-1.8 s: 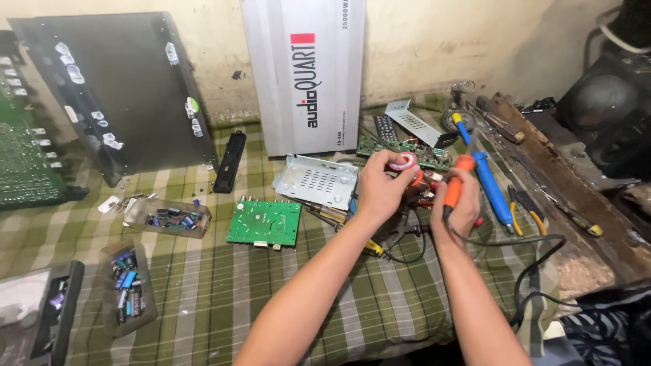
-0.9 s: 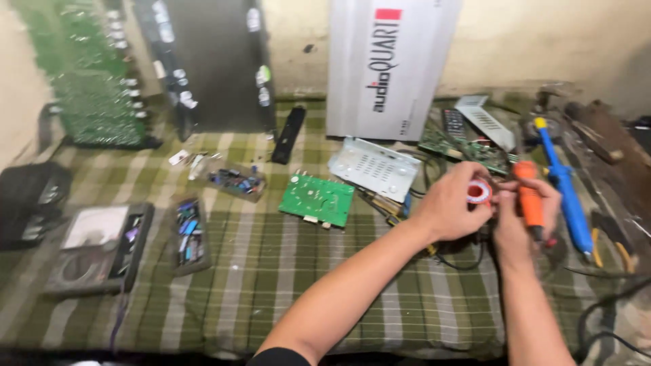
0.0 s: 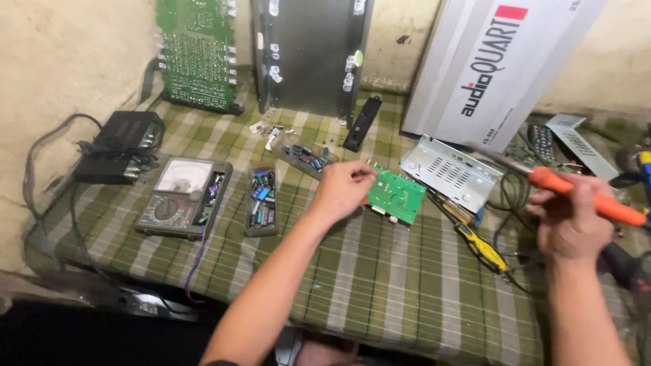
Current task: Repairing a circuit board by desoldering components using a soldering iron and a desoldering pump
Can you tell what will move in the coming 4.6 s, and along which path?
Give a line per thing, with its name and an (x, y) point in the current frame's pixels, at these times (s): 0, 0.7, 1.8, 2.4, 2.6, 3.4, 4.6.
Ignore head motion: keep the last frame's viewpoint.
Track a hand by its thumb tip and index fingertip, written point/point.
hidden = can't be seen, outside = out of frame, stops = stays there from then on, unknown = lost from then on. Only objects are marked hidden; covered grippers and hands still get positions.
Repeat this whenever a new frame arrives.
orange soldering iron: (565, 187) (485, 225) (479, 252) (460, 250) (458, 250) (454, 253) (461, 257)
left hand: (373, 178)/(378, 176) (370, 200)/(374, 198) (370, 198)/(373, 197) (375, 204)/(372, 204) (374, 203)/(372, 204) (373, 206)/(373, 203) (377, 207)/(379, 194)
right hand: (582, 186)/(573, 181) (493, 221)/(487, 219) (490, 247)/(480, 243) (469, 246)/(458, 241) (468, 247)/(457, 242) (460, 251)/(454, 241) (469, 255)/(461, 249)

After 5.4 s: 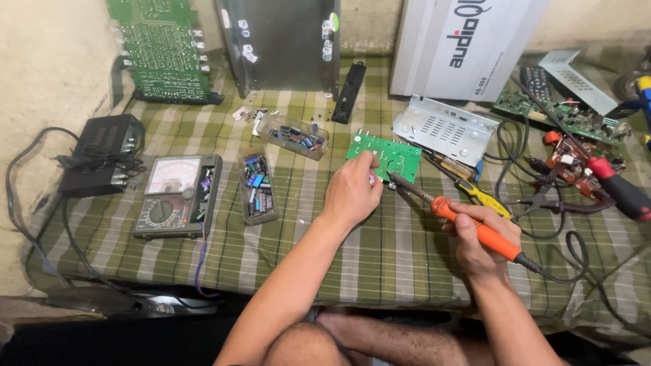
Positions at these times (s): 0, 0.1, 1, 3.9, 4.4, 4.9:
orange soldering iron: (458, 217) (457, 217) (458, 218) (413, 169) (408, 170) (408, 184)
right hand: (460, 214)/(454, 205) (459, 215)/(454, 206) (465, 215)/(457, 205) (423, 208)/(413, 188) (437, 198)/(425, 182) (448, 199)/(433, 186)

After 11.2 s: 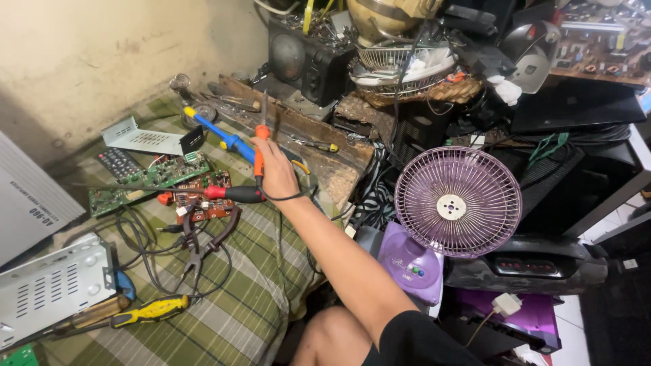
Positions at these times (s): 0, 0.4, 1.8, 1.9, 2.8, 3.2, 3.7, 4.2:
orange soldering iron: (261, 144) (230, 201) (99, 313) (118, 302) outside outside outside (148, 318)
blue desoldering pump with yellow plunger: (234, 143) (123, 214) outside outside outside outside outside outside
right hand: (261, 165)/(250, 138) (206, 244)/(219, 193) (127, 318)/(99, 295) (141, 303)/(119, 287) outside/(102, 362) outside/(103, 361) (119, 365)/outside (165, 299)/(146, 306)

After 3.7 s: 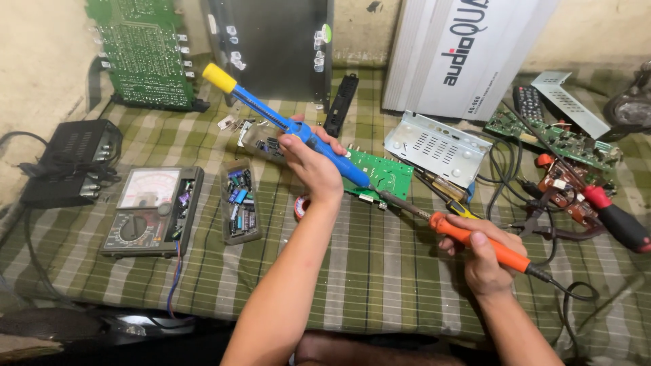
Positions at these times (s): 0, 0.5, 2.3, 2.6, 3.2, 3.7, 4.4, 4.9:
orange soldering iron: (456, 231) (486, 225) (508, 182) (509, 183) (518, 184) (519, 190) (487, 216) (481, 212)
blue desoldering pump with yellow plunger: (302, 133) (281, 139) hidden hidden hidden (342, 190) (297, 129) (308, 129)
left hand: (281, 137)/(301, 119) (257, 144)/(284, 121) unknown
right hand: (475, 237)/(449, 218) (519, 230)/(488, 216) (553, 183)/(508, 172) (551, 185)/(512, 173) (534, 182)/(515, 182) (527, 189)/(519, 190) (500, 206)/(490, 210) (492, 202)/(484, 208)

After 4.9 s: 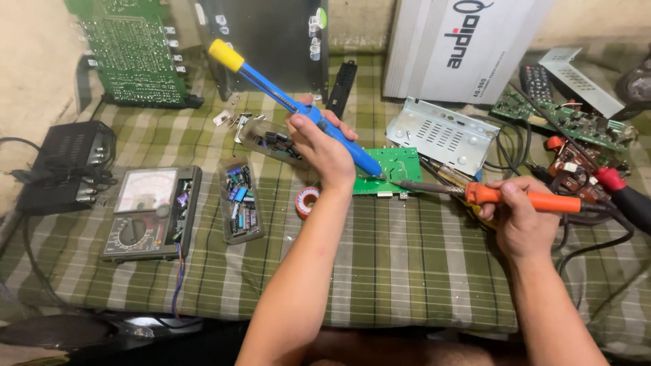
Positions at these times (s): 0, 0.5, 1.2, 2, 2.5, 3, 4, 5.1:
orange soldering iron: (495, 195) (497, 196) (498, 196) (500, 192) (522, 194) outside outside outside
blue desoldering pump with yellow plunger: (313, 117) (316, 119) (317, 118) (322, 120) (305, 121) (300, 120) (320, 123) (319, 109)
left hand: (293, 118)/(311, 102) (297, 119)/(315, 104) (297, 119)/(315, 102) (307, 125)/(320, 106) (287, 127)/(305, 105) (281, 125)/(302, 107) (298, 124)/(322, 105) (281, 112)/(326, 91)
right hand: (506, 184)/(498, 191) (507, 184)/(497, 191) (503, 184)/(493, 192) (504, 184)/(497, 195) (535, 188)/(524, 192) outside/(648, 163) outside (489, 176)/(485, 121)

